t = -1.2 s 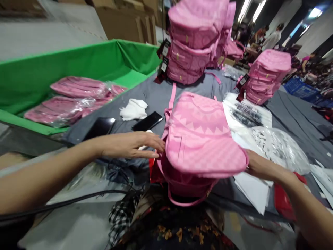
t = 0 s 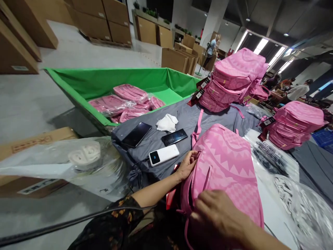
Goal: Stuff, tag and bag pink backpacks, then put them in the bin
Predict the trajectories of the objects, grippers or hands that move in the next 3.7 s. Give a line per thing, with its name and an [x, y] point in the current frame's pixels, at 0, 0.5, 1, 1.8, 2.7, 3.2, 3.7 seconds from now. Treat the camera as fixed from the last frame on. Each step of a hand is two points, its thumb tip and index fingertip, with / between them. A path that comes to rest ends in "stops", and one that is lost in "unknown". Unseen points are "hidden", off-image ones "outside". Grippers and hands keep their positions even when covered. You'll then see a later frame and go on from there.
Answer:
pink patterned backpack: [224, 184] [216, 184] [238, 187] [232, 182] [220, 157] [211, 153] [217, 155]
left hand: [199, 156]/[199, 153] [191, 183]/[182, 186] unknown
right hand: [195, 203]/[198, 205] [198, 150]/[202, 155] [234, 153]/[236, 165] [237, 249]/[233, 236] [248, 184]/[248, 179] [228, 200]/[224, 199] unknown

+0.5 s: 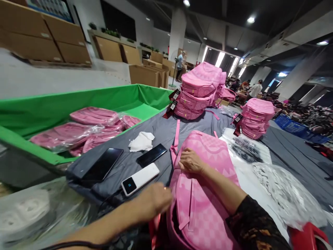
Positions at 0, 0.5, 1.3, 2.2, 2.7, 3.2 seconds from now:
pink patterned backpack: [203, 191] [221, 187] [214, 184] [200, 163] [194, 160] [199, 162]
right hand: [177, 162]/[183, 166] [208, 156]/[212, 167] outside/[222, 242] [231, 181]/[230, 176] [218, 204]/[214, 204] unknown

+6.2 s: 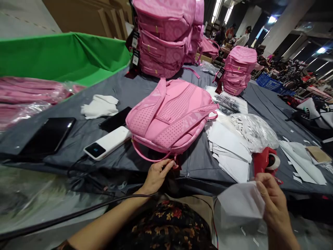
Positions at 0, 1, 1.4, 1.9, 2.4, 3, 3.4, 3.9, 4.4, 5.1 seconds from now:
white tissue paper sheet: [240, 204] [188, 190] [187, 187] [205, 191] [203, 179] [188, 188] [198, 190] [178, 169] [173, 179] [187, 173]
black and red hang tags: [173, 179] hidden hidden [162, 185] [153, 195] [162, 183] [158, 200] [176, 184] [157, 185] [161, 184]
left hand: [175, 162]/[176, 166] [183, 176]/[180, 182] [180, 175]/[184, 174] [172, 169]/[171, 161] [175, 168]/[173, 169] [179, 178]/[185, 169] [179, 172]/[183, 170] [180, 178]/[186, 173] [166, 165]/[171, 164] [175, 164]/[172, 160]
right hand: [256, 182]/[257, 186] [189, 177]/[191, 162] [188, 174]/[193, 168] [202, 169]/[201, 174] [205, 161]/[207, 168] [180, 151]/[185, 160] [180, 157]/[187, 163] [174, 155]/[177, 155] [175, 157]/[177, 152] [183, 149]/[181, 150]

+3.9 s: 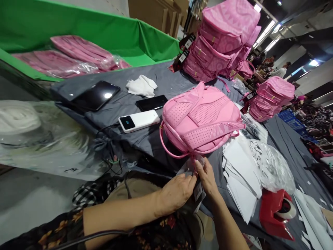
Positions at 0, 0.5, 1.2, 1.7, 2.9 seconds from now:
white tissue paper sheet: [191, 174] [186, 183] [200, 182] [201, 183] [205, 192]
black and red hang tags: [198, 191] [194, 188] [189, 187] [187, 184] [183, 192]
left hand: [190, 184]/[195, 182] [188, 166]/[188, 166] [190, 168]/[187, 162] [191, 158]/[188, 156] [191, 159]/[188, 156]
right hand: [195, 159]/[195, 159] [193, 161]/[195, 157] [204, 157]/[200, 156] [204, 156]/[201, 156] [194, 158]/[195, 156]

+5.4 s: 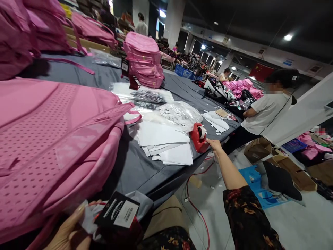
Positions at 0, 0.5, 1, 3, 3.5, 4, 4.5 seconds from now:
pink patterned backpack: [55, 149] [55, 149] [55, 149] [43, 164] [103, 171] [98, 172] [99, 173]
white tissue paper sheet: [112, 215] [106, 219] [98, 224] [127, 216] hidden hidden hidden
black and red hang tags: [120, 214] [115, 217] [110, 221] [143, 219] hidden hidden hidden
right hand: [204, 137]/[207, 142] [200, 144]/[205, 152] [61, 206]/[90, 197] [113, 208]/[114, 206] [146, 149]/[150, 149] [9, 148]/[11, 148] outside

